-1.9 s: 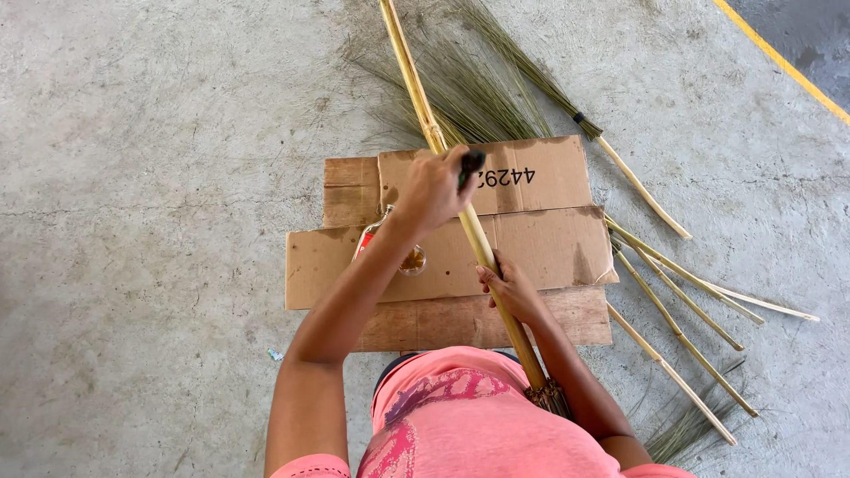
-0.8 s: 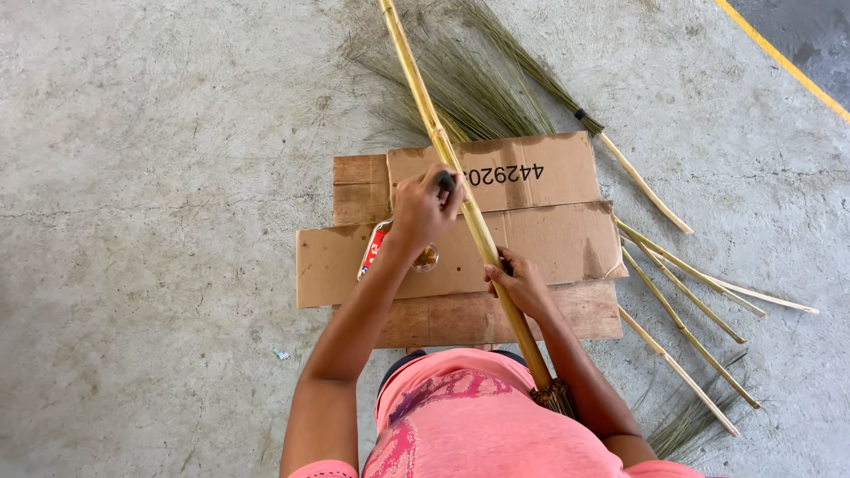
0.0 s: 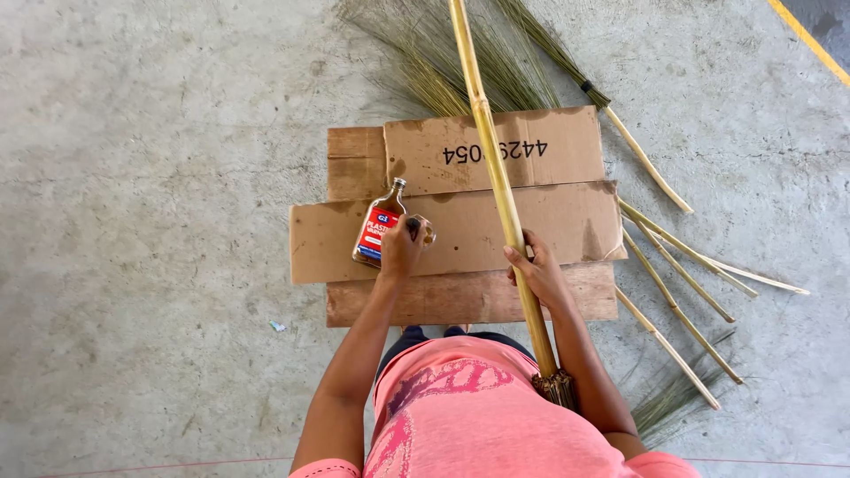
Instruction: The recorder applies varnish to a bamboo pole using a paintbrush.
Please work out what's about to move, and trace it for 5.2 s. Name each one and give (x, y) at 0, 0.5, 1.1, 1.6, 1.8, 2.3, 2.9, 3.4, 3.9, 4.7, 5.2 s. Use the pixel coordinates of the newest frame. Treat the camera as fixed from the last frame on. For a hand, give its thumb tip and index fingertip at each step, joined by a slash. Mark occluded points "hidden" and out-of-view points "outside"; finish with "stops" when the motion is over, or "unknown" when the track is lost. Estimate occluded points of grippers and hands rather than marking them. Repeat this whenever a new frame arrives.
bamboo pole with broom head: (503, 197) (509, 194) (499, 180) (495, 180) (494, 177) (493, 174) (491, 175) (493, 178) (507, 176) (500, 180) (513, 179)
green and black paintbrush: (414, 228) (418, 236) (403, 229) (462, 152) (452, 131) (486, 115) (462, 79) (493, 67) (478, 128) (472, 143) (463, 129)
left hand: (426, 223)/(413, 229) (425, 225)/(417, 230) (407, 220)/(404, 224) (465, 139)/(460, 143) (467, 121)/(457, 124) (499, 114)/(484, 119) (479, 73)/(468, 77) (501, 72)/(492, 58) (486, 110)/(478, 119) (490, 135)/(480, 139) (473, 129)/(466, 122)
right hand: (507, 249)/(510, 236) (526, 248)/(532, 220) (524, 218)/(508, 201) (517, 220)/(504, 205) (519, 220)/(501, 215) (513, 225)/(499, 217) (519, 226)/(502, 216) (506, 238)/(506, 214) (537, 213)/(511, 220) (529, 216)/(507, 221) (526, 224)/(516, 218)

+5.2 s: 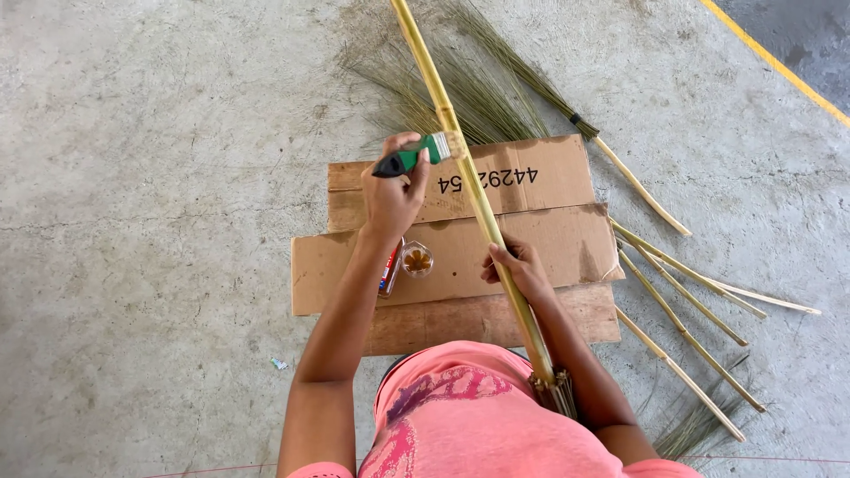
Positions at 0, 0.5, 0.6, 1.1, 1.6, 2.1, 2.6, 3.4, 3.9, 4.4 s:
bamboo pole with broom head: (479, 202) (474, 205) (474, 202) (475, 204) (487, 203) (484, 202) (497, 202) (503, 204) (498, 203) (473, 195)
green and black paintbrush: (418, 154) (453, 172) (447, 162) (451, 183) (457, 182) (446, 179) (412, 249) (410, 251) (403, 204) (429, 164)
left hand: (427, 153)/(422, 147) (469, 172)/(454, 175) (467, 167)/(453, 170) (461, 179)/(451, 177) (467, 179)/(458, 176) (462, 180)/(453, 178) (421, 243)/(410, 246) (418, 249)/(407, 250) (407, 197)/(408, 205) (449, 154)/(439, 157)
right hand: (494, 244)/(486, 240) (500, 240)/(477, 236) (500, 240)/(477, 237) (503, 239)/(477, 246) (519, 246)/(484, 236) (513, 248)/(485, 242) (525, 242)/(492, 231) (529, 239)/(496, 230) (526, 239)/(493, 232) (509, 242)/(482, 249)

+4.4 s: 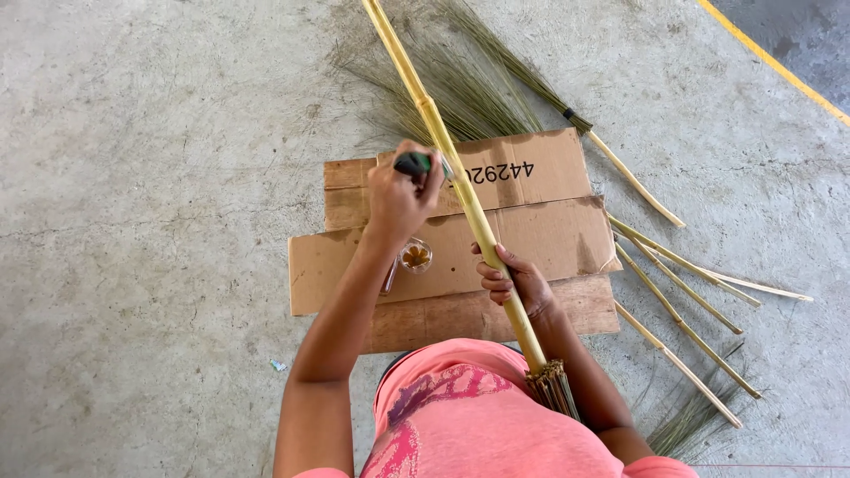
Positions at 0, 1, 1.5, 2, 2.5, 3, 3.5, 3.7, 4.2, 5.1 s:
bamboo pole with broom head: (467, 197) (474, 197) (469, 200) (468, 203) (465, 200) (468, 196) (451, 195) (454, 193) (450, 194) (470, 192)
green and black paintbrush: (424, 165) (444, 169) (432, 183) (443, 178) (445, 189) (432, 177) (421, 175) (426, 189) (435, 187) (412, 179)
left hand: (444, 155)/(433, 158) (461, 167)/(445, 172) (442, 173)/(432, 179) (460, 177)/(448, 182) (462, 182)/(448, 184) (451, 171)/(439, 171) (437, 169)/(426, 175) (439, 181)/(429, 187) (452, 184)/(439, 191) (435, 176)/(425, 180)
right hand: (503, 243)/(476, 249) (513, 262)/(475, 247) (504, 258)/(472, 246) (478, 270)/(474, 244) (492, 259)/(478, 249) (509, 265)/(478, 254) (492, 259)/(467, 256) (496, 256)/(468, 255) (485, 267)/(462, 256) (510, 248)/(475, 245)

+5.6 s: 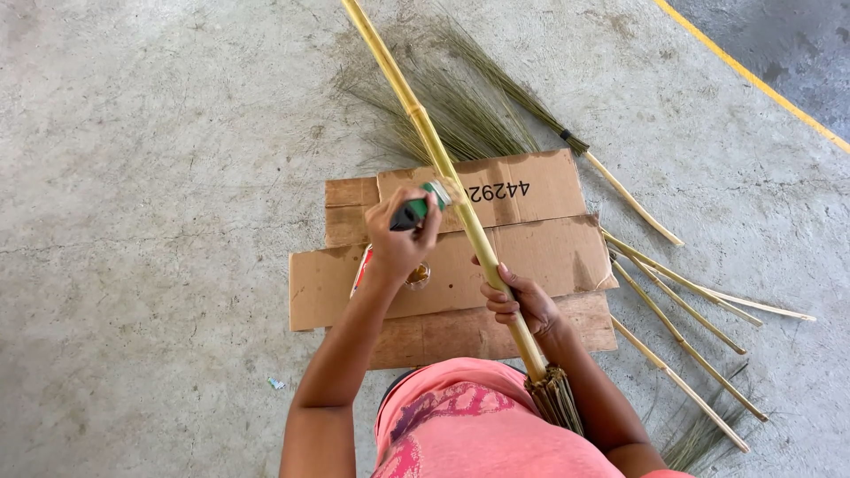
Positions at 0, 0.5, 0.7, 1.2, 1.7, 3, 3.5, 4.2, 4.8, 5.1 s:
bamboo pole with broom head: (465, 206) (458, 202) (464, 205) (461, 206) (450, 209) (458, 216) (448, 213) (447, 213) (442, 211) (455, 206)
green and black paintbrush: (424, 207) (437, 218) (440, 210) (387, 185) (426, 208) (428, 202) (430, 209) (432, 215) (443, 220) (440, 213)
left hand: (439, 196)/(429, 200) (449, 209)/(439, 212) (454, 206)/(443, 208) (406, 186)/(405, 182) (444, 211)/(439, 204) (442, 211)/(430, 197) (443, 212)/(424, 211) (443, 213)/(428, 212) (452, 217)/(439, 215) (456, 215)/(438, 213)
right hand: (504, 261)/(474, 259) (504, 269)/(482, 262) (506, 266)/(488, 275) (503, 268)/(492, 277) (487, 275)/(471, 264) (502, 283)/(474, 280) (484, 282)/(464, 276) (472, 292)/(473, 257) (481, 280)/(471, 264) (496, 281)/(468, 274)

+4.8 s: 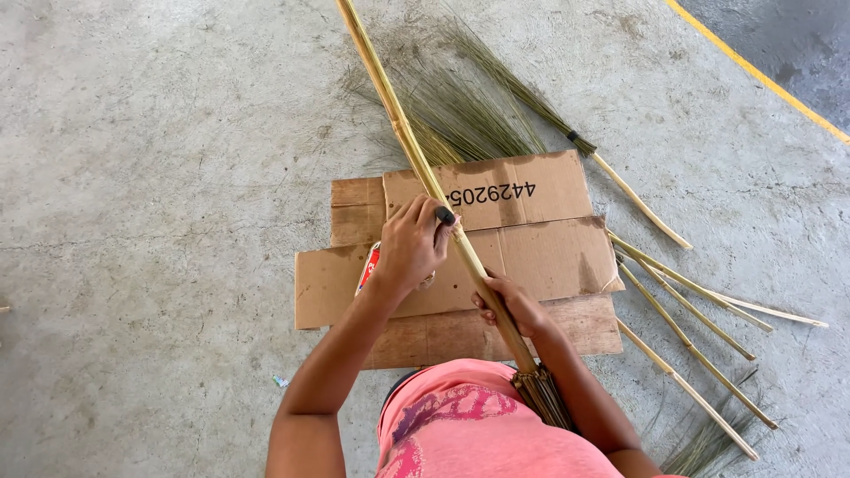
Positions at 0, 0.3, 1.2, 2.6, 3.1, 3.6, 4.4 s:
bamboo pole with broom head: (445, 208) (458, 203) (452, 207) (465, 214) (471, 217) (468, 212) (469, 208)
green and black paintbrush: (446, 218) (443, 211) (431, 194) (408, 258) (405, 259) (375, 227) (420, 192)
left hand: (455, 215)/(442, 213) (459, 213)/(441, 211) (446, 198)/(430, 196) (416, 255)/(400, 251) (413, 256)/(398, 254) (383, 225)/(375, 234) (439, 196)/(425, 192)
right hand: (484, 279)/(474, 262) (498, 279)/(471, 272) (486, 275)/(467, 268) (489, 270)/(473, 263) (494, 268)/(476, 264) (500, 258)/(476, 261) (506, 252)/(473, 256)

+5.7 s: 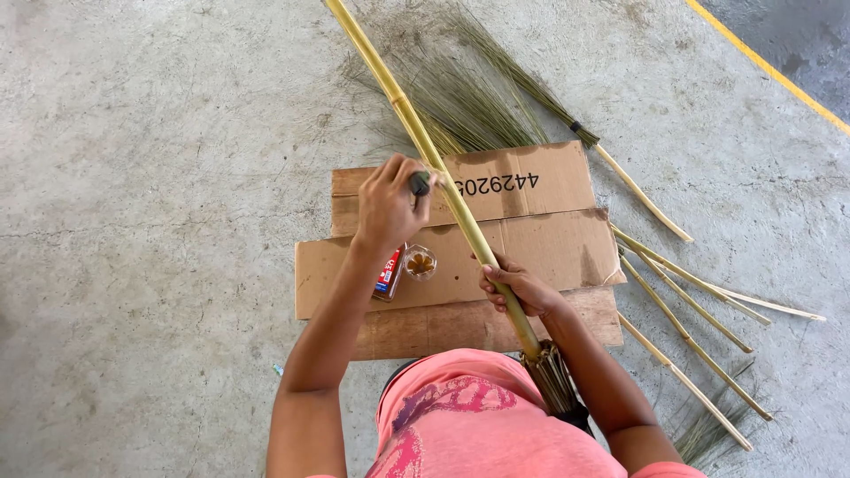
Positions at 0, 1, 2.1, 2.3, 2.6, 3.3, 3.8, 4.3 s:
green and black paintbrush: (424, 182) (425, 213) (426, 206) (439, 217) (443, 211) (454, 192) (392, 146) (378, 135)
left hand: (437, 182)/(426, 183) (437, 208)/(425, 207) (440, 202)/(432, 200) (447, 211)/(442, 210) (445, 201)/(440, 195) (452, 188)/(451, 176) (399, 144)/(398, 142) (391, 133)/(383, 134)
right hand: (489, 264)/(473, 254) (516, 260)/(479, 250) (483, 276)/(478, 248) (481, 277)/(476, 250) (475, 280)/(477, 249) (470, 289)/(480, 254) (483, 278)/(475, 272) (487, 284)/(480, 281)

